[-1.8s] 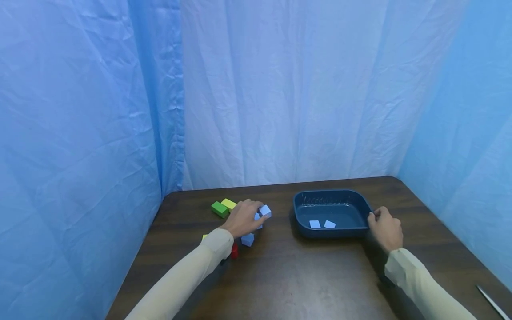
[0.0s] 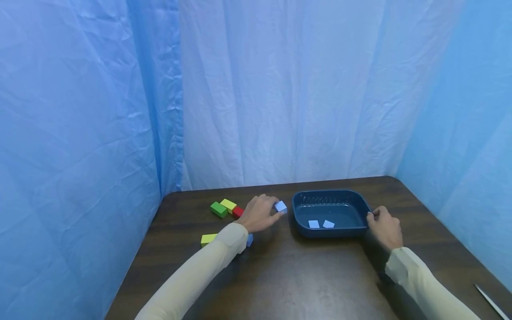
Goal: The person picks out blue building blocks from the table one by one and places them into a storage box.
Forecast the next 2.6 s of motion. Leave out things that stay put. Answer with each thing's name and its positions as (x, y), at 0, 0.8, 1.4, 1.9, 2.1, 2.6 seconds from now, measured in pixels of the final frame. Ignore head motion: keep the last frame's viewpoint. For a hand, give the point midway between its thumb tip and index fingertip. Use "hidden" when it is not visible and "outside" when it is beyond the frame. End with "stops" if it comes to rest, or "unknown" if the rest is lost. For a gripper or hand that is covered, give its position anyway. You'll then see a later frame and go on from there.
light blue cube block: (281, 207) (290, 207) (300, 206) (308, 208) (310, 207) (316, 209)
left hand: (279, 208) (289, 209) (297, 208) (306, 208) (308, 207) (313, 208)

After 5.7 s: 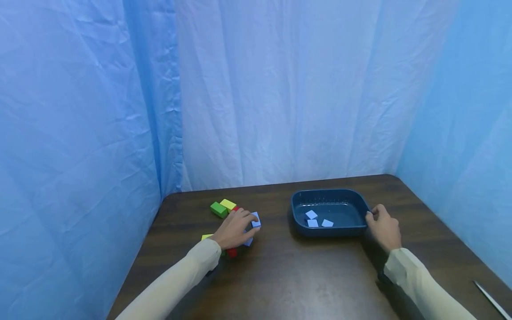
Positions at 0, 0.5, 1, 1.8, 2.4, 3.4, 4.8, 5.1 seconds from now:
light blue cube block: hidden (240, 231) (240, 231) (240, 231) (240, 234) (237, 228) (253, 222) (257, 221)
left hand: (256, 224) (243, 229) (237, 231) (237, 231) (238, 234) (236, 229) (251, 222) (256, 221)

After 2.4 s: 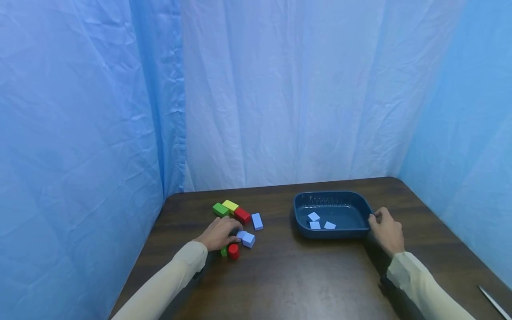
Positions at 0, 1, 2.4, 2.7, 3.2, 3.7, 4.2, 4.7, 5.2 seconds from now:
light blue cube block: (242, 235) (239, 229) (255, 223) (260, 222) (266, 220) (271, 219) (275, 218) (281, 219) (283, 217)
left hand: (240, 235) (238, 229) (253, 223) (258, 222) (263, 221) (269, 220) (272, 219) (278, 220) (280, 218)

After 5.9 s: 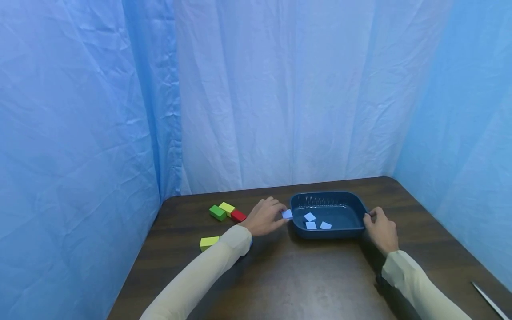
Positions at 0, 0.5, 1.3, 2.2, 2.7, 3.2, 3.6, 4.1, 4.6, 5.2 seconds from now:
light blue cube block: (287, 214) (295, 215) (306, 215) (316, 218) hidden hidden hidden hidden hidden hidden
left hand: (285, 216) (293, 216) (304, 217) (313, 218) (316, 220) (308, 218) (300, 219) (288, 220) (277, 225) (262, 233)

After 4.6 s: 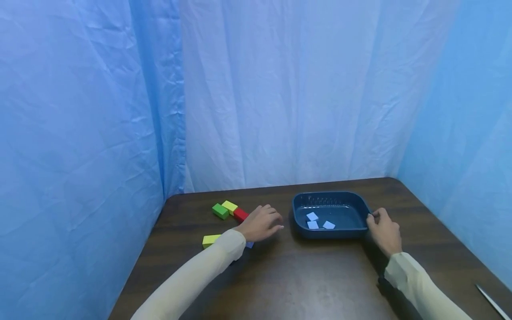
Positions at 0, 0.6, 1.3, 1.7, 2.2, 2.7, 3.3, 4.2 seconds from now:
light blue cube block: (250, 244) (250, 244) (250, 244) (248, 241) (247, 241) (247, 239) (250, 238) (256, 232)
left hand: (279, 224) (265, 232) (255, 240) (248, 241) (244, 240) (244, 239) (248, 238) (254, 232)

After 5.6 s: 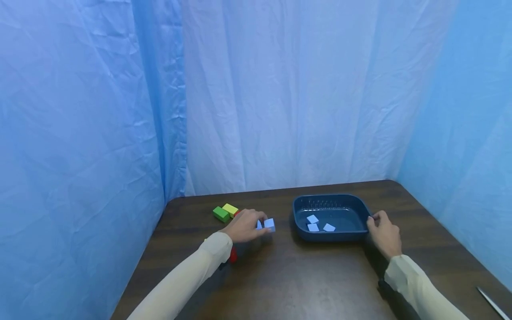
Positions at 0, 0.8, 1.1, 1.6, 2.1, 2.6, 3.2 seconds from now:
light blue cube block: (270, 225) (277, 220) (279, 217) (285, 217) (292, 214) (301, 213) (316, 216)
left hand: (266, 225) (273, 220) (277, 217) (282, 218) (289, 216) (298, 214) (313, 217)

